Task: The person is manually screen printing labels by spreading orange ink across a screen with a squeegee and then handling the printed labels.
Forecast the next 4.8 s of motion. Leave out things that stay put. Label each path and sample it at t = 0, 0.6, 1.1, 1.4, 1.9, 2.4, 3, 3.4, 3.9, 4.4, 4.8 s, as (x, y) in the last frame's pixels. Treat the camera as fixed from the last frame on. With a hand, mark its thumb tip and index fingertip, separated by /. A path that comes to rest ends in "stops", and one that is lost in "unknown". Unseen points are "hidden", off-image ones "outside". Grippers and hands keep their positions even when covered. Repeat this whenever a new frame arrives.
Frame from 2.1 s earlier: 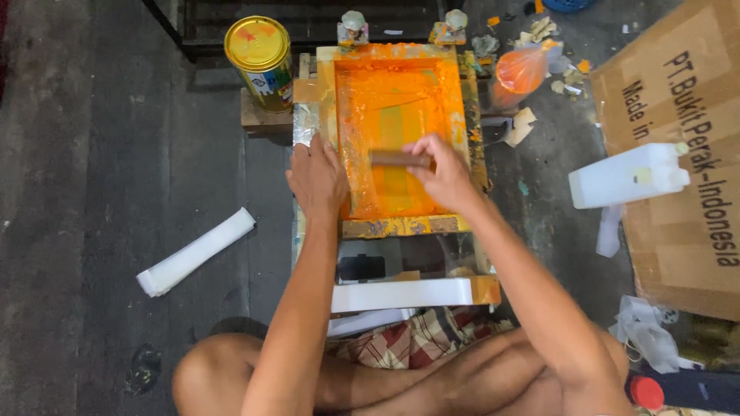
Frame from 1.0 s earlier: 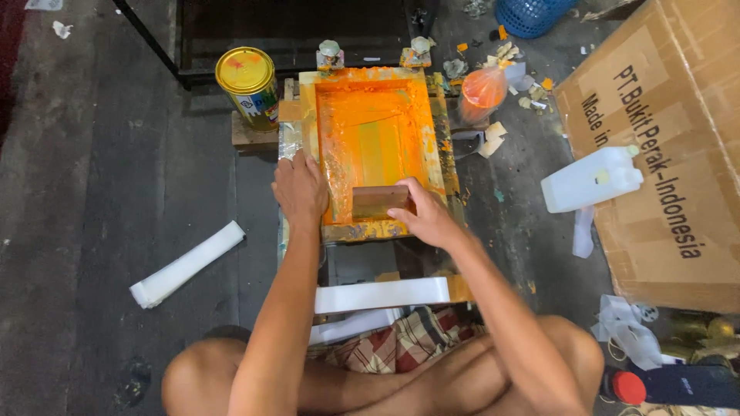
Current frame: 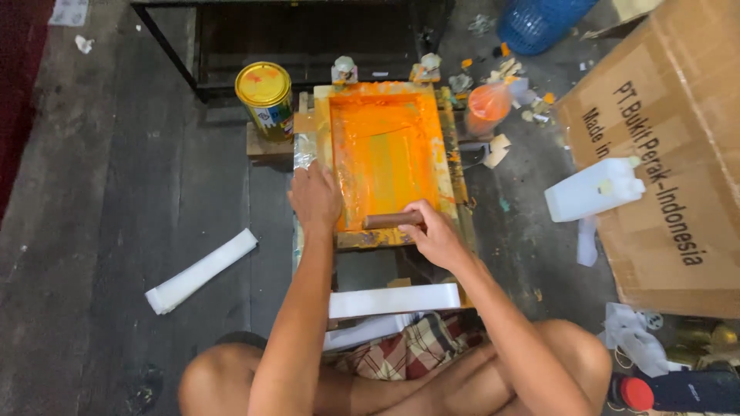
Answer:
wooden squeegee: (393, 220) (389, 187) (388, 154) (391, 200) (397, 207) (389, 139) (395, 222) (391, 179) (388, 148) (392, 200) (389, 190)
left hand: (327, 168)/(318, 164) (327, 164)/(321, 163) (325, 154)/(318, 162) (321, 158)/(318, 163) (320, 180)/(322, 172) (321, 170)/(324, 163) (366, 232)/(372, 215) (375, 195)/(366, 190) (362, 153)/(364, 148) (369, 205)/(369, 188) (370, 208)/(360, 173)
right hand: (403, 228)/(404, 212) (399, 199)/(399, 177) (395, 157)/(399, 145) (403, 203)/(399, 190) (411, 214)/(406, 197) (399, 146)/(395, 132) (411, 229)/(405, 216) (408, 190)/(412, 153) (406, 147)/(395, 135) (412, 204)/(402, 192) (400, 203)/(407, 161)

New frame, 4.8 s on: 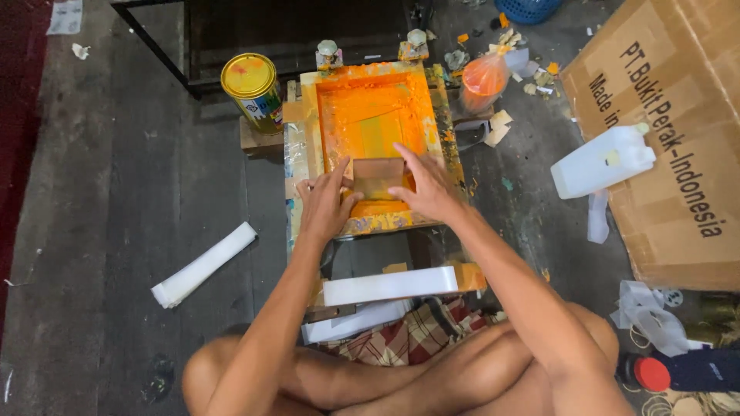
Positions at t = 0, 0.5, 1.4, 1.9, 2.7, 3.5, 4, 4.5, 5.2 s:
wooden squeegee: (378, 176) (372, 122) (378, 184) (370, 129) (378, 183) (435, 161) stops
wooden printing screen with orange ink: (372, 146) (372, 146) (372, 146) (372, 146) (372, 146) (372, 146) (371, 139) (380, 107) (374, 120)
translucent white label strip: hidden hidden hidden hidden hidden hidden hidden (381, 182) (384, 249)
left hand: (360, 195)/(347, 160) (354, 136)/(348, 115) (360, 201)/(351, 172) (357, 145)/(343, 111) (353, 188)/(361, 178) (352, 181)/(329, 165) (331, 231)/(308, 191) (311, 152)/(256, 117) (314, 190)/(277, 153)
right hand: (389, 188)/(394, 144) (381, 128)/(383, 93) (395, 194)/(396, 160) (385, 133)/(386, 97) (398, 178)/(388, 176) (432, 176)/(448, 175) (451, 183)/(467, 181) (396, 246)/(395, 238) (447, 228)/(435, 243)

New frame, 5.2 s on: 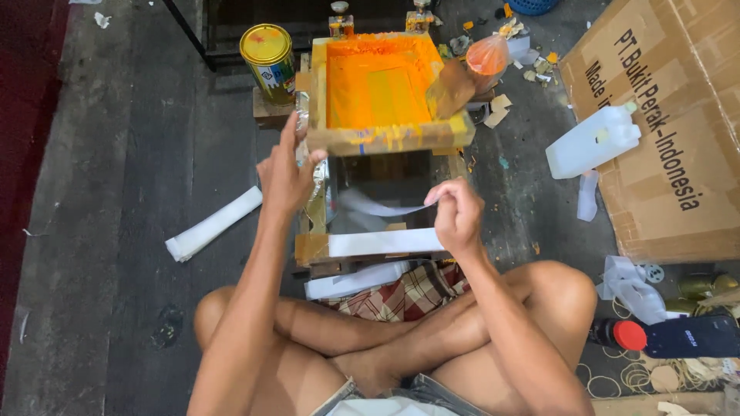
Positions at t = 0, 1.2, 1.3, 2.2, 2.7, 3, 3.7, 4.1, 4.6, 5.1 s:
wooden printing screen with orange ink: (384, 92) (379, 111) stops
translucent white label strip: (387, 208) (383, 163) (399, 197) (194, 214) (200, 220) (204, 220) hidden hidden hidden hidden
stack of white label strips: (385, 242) (385, 242) (385, 242) (385, 242) (385, 242) (385, 242) (403, 243) (394, 238) (386, 244) (386, 244)
left hand: (325, 150)/(292, 114) (380, 207)/(384, 221) (373, 230)/(374, 242) (147, 242)/(143, 241) (191, 253)/(168, 226) (192, 253)/(172, 225) (372, 243)/(374, 226) (376, 235)/(376, 230) (368, 243)/(372, 232) (347, 237)/(355, 234)
right hand: (447, 190)/(435, 204) (407, 203)/(415, 177) (408, 189)/(421, 163) (235, 182)/(234, 182) (241, 208)/(217, 186) (243, 203)/(222, 186) (417, 227)/(416, 212) (410, 240)/(415, 217) (423, 234)/(418, 226) (463, 218)/(458, 210)

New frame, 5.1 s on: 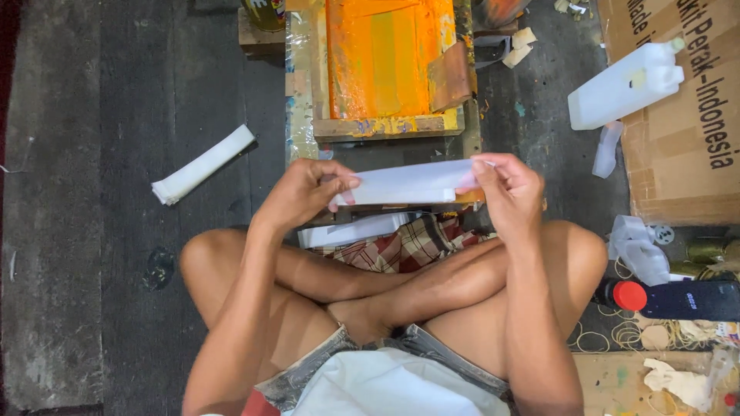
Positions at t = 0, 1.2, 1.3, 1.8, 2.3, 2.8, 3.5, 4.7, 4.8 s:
wooden printing screen with orange ink: (386, 52) (386, 52) (386, 52) (392, 16) outside outside outside (386, 41) (385, 43)
translucent white label strip: (408, 181) (427, 163) (425, 164) (396, 139) (381, 91) (385, 85) (383, 90) hidden hidden
left hand: (351, 186)/(359, 182) (327, 144)/(305, 124) (332, 148)/(303, 122) (324, 80)/(304, 63) (317, 36)/(296, 20) (316, 37)/(295, 21) (316, 40)/(295, 23) (334, 136)/(315, 118) (334, 141)/(316, 122)
right hand: (475, 166)/(471, 158) (487, 180)/(482, 173) (486, 188)/(477, 178) (442, 158)/(433, 151) (402, 156)/(395, 134) (383, 146)/(382, 121) (390, 152)/(386, 133) (396, 174)/(389, 150) (395, 175)/(389, 150)

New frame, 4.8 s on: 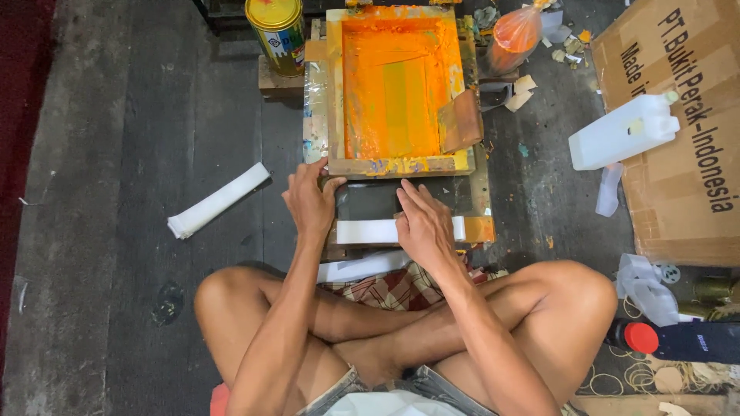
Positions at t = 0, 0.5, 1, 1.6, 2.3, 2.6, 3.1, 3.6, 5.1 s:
stack of white label strips: (390, 231) (390, 231) (392, 232) (395, 223) (402, 215) (404, 221) (400, 220) (410, 217) (379, 238)
left hand: (345, 180)/(327, 162) (346, 182)/(327, 164) (374, 256)/(373, 217) (353, 235)/(361, 224) (353, 226)/(346, 222) (352, 231)/(352, 227) (352, 218)/(352, 218) (375, 211)/(376, 209) (367, 199)/(355, 174)
right hand: (405, 215)/(399, 190) (405, 213)/(400, 190) (425, 253)/(413, 220) (444, 227)/(435, 212) (464, 226)/(453, 214) (458, 232)/(450, 219) (458, 219)/(460, 202) (418, 243)/(427, 180) (374, 259)/(371, 248)

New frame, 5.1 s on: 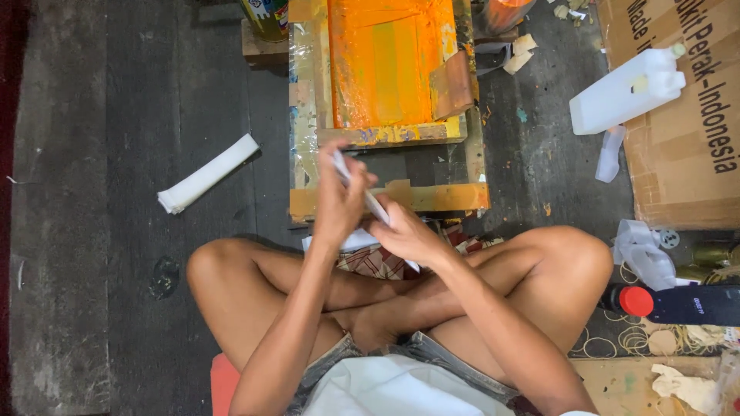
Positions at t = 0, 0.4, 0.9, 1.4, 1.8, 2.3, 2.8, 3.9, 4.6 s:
wooden squeegee: (451, 84) (451, 84) (451, 84) (451, 84) (451, 84) (451, 84) (451, 84) (383, 26) (388, 100)
stack of white label strips: (375, 207) (341, 181) (338, 192) (340, 188) (390, 186) (397, 190) (399, 191) (393, 189) (393, 189)
left hand: (360, 166)/(346, 139) (292, 137)/(251, 111) (281, 146)/(269, 134) (279, 145)/(271, 128) (339, 182)/(338, 171) (352, 211)/(360, 177) (362, 208)/(363, 174) (337, 64)/(331, 58) (335, 77)/(315, 71)
right hand: (369, 227)/(366, 217) (399, 196)/(390, 189) (393, 199)/(383, 188) (395, 210)/(389, 190) (443, 189)/(445, 170) (441, 209)/(430, 176) (440, 203)/(434, 166) (395, 42)/(391, 28) (401, 113)/(398, 96)

